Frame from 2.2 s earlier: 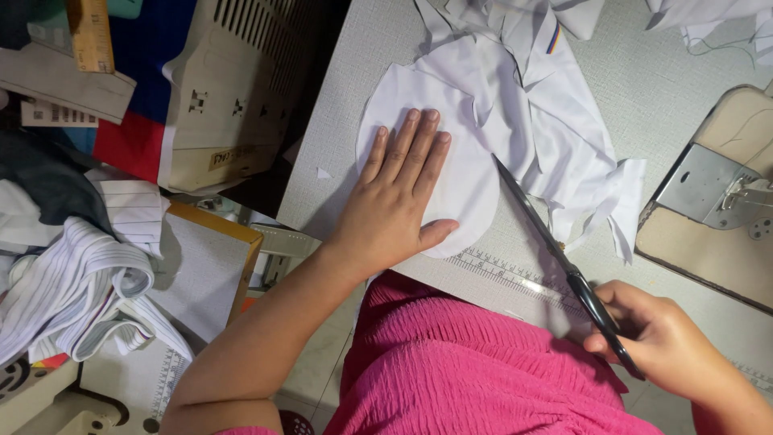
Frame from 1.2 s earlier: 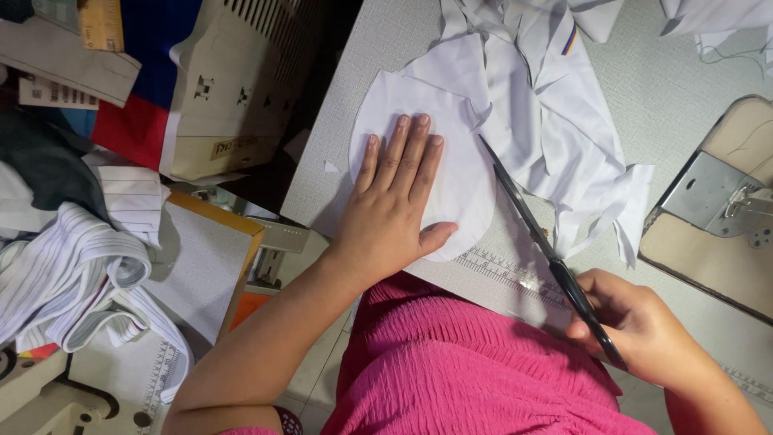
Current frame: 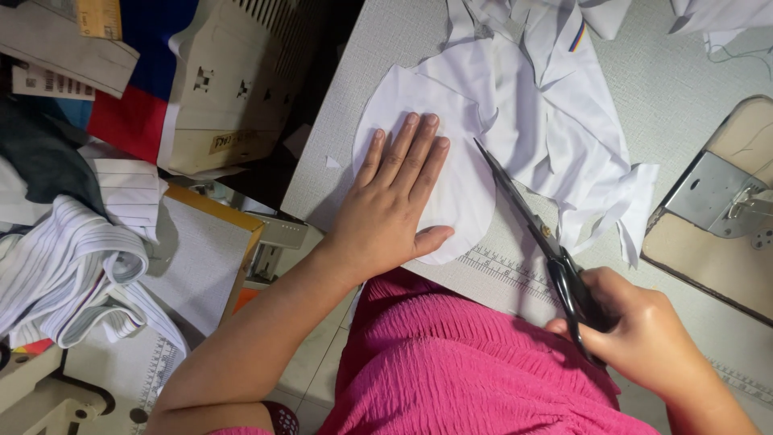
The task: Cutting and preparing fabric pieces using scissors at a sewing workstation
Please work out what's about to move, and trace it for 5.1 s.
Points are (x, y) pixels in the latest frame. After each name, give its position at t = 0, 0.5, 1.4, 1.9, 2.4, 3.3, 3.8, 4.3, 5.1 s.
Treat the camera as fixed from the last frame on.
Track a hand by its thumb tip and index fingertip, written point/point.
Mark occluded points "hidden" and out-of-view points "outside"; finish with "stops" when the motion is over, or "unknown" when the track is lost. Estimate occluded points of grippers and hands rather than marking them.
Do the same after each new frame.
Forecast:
black tailor's scissors: (548, 247) (540, 236) (539, 242) (542, 240) (550, 253) (541, 248) (537, 250) (540, 254) (526, 238)
white oval fabric template: (425, 164) (422, 164) (421, 170) (420, 172) (415, 180) (417, 189) (417, 189) (417, 189) (408, 188)
left hand: (451, 231)/(446, 139) (449, 232)/(447, 139) (449, 234)/(451, 141) (446, 238)/(457, 151) (434, 247)/(457, 164) (544, 42)/(575, 6) (483, 160)/(492, 152) (537, 124)/(589, 116) (451, 209)/(430, 133)
right hand: (554, 329)/(580, 304) (550, 311)/(566, 292) (550, 326)/(566, 300) (558, 315)/(570, 301) (567, 325)/(582, 311) (555, 323)/(571, 306) (600, 318)/(568, 316) (564, 324)/(569, 313) (552, 311)/(559, 299)

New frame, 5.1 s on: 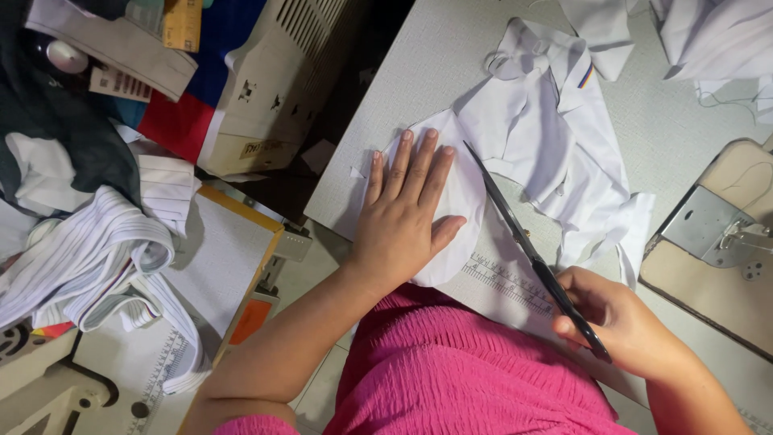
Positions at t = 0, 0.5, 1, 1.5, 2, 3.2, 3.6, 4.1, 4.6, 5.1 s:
black tailor's scissors: (531, 254) (538, 253) (543, 257) (537, 252) (543, 251) (542, 250) (548, 254) (541, 242) (545, 242) (537, 225)
left hand: (463, 220)/(449, 148) (459, 223)/(449, 151) (445, 233)/(451, 160) (457, 248)/(456, 177) (447, 252)/(456, 183) (428, 261)/(463, 198) (420, 262)/(465, 204) stops
right hand: (555, 323)/(561, 314) (561, 322)/(569, 314) (568, 330)/(583, 323) (562, 318)/(573, 313) (568, 320)/(577, 316) (566, 317)/(577, 311) (574, 325)/(582, 313) (566, 316)/(577, 299) (569, 314)/(583, 296) (557, 310)/(580, 275)

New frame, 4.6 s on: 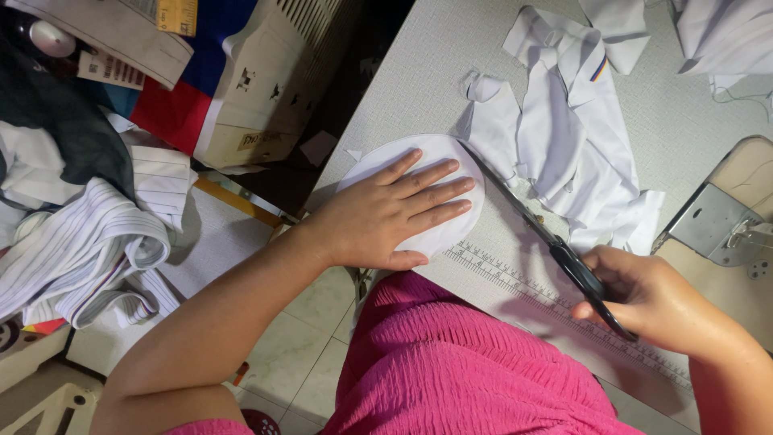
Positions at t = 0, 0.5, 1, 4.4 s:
black tailor's scissors: (550, 239) (542, 222) (551, 215) hidden
large white fabric remnant: (570, 140) (570, 140) (570, 140) outside
left hand: (423, 261)/(470, 204) (423, 263)/(470, 206) (419, 263)/(468, 208) outside
right hand: (574, 313)/(588, 294) (561, 308)/(585, 273) (577, 305)/(612, 275) (716, 348)/(722, 342)

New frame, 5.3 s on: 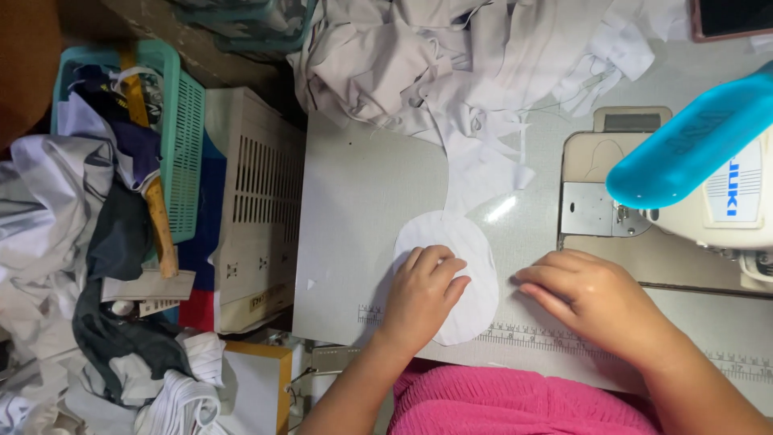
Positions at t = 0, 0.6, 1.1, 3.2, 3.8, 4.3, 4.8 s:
black tailor's scissors: hidden hidden hidden hidden (501, 279) (485, 273) (486, 230)
white oval fabric template: (447, 278) (447, 275) (446, 276) (667, 318) stops
small white fabric scrap: hidden hidden hidden (421, 217) (423, 235) (412, 243) (397, 248)
left hand: (466, 279)/(463, 267) (383, 259)/(386, 251) (395, 277)/(391, 268) (401, 224)/(411, 213) (396, 243)/(410, 240) (387, 246)/(400, 246) (373, 247)/(385, 243)
right hand: (526, 290)/(518, 281) (489, 268)/(498, 259) (492, 271)/(495, 275) unknown

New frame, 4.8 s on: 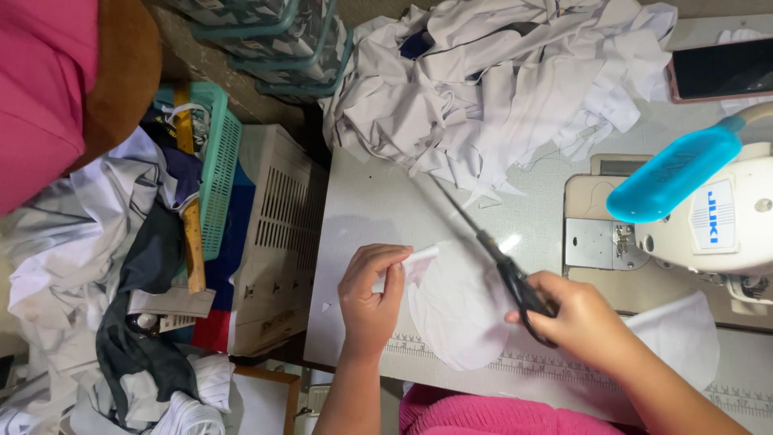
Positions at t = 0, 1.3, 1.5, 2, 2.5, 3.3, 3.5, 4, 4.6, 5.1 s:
black tailor's scissors: (495, 254) (495, 189) stops
small white fabric scrap: (418, 261) (462, 290) (464, 318) (458, 272) stops
white scrap with dark curved edge: hidden hidden hidden hidden hidden hidden hidden hidden (427, 51) (409, 78)
left hand: (395, 260)/(408, 256) (460, 297)/(444, 257) (451, 309)/(451, 291) (437, 281)/(425, 249) (428, 278)/(421, 247) (416, 288)/(414, 252) (412, 287)/(410, 252) (418, 184)/(413, 159) (442, 58)/(440, 47) (394, 60)/(388, 61)
right hand: (512, 321)/(525, 303) (479, 278)/(466, 280) (482, 300)/(470, 291) (482, 273)/(475, 255) (490, 275)/(485, 257) (485, 282)/(483, 261) (486, 284)/(484, 262) (504, 301)/(503, 283) (511, 303)/(502, 291) (538, 254)/(535, 231)

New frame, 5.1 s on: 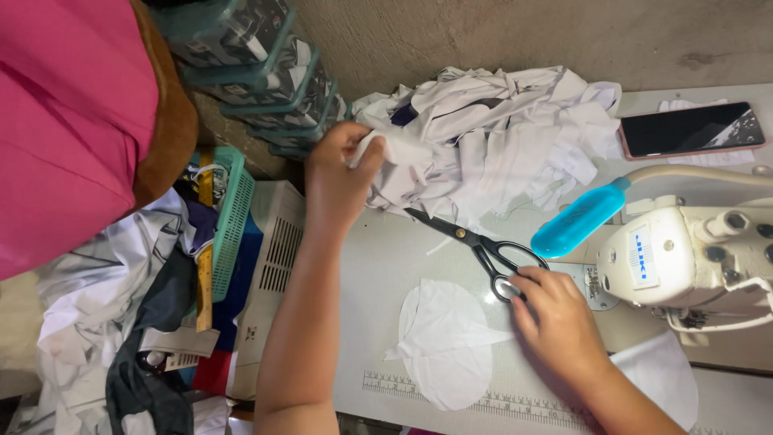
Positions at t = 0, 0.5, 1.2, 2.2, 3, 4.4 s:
white scrap with dark curved edge: (389, 155) (431, 293) (451, 357) stops
long white fabric strip: hidden hidden hidden hidden (456, 188) (382, 270)
left hand: (378, 141)/(374, 140) (440, 294)/(442, 277) (401, 363)/(402, 356) (399, 377)/(389, 359) (466, 200)/(468, 188) (347, 309)/(355, 310)
right hand: (513, 302)/(510, 280) (453, 327)/(453, 274) (502, 362)/(501, 353) (504, 367)/(503, 336) (506, 359)/(499, 346) (505, 294)/(509, 270)

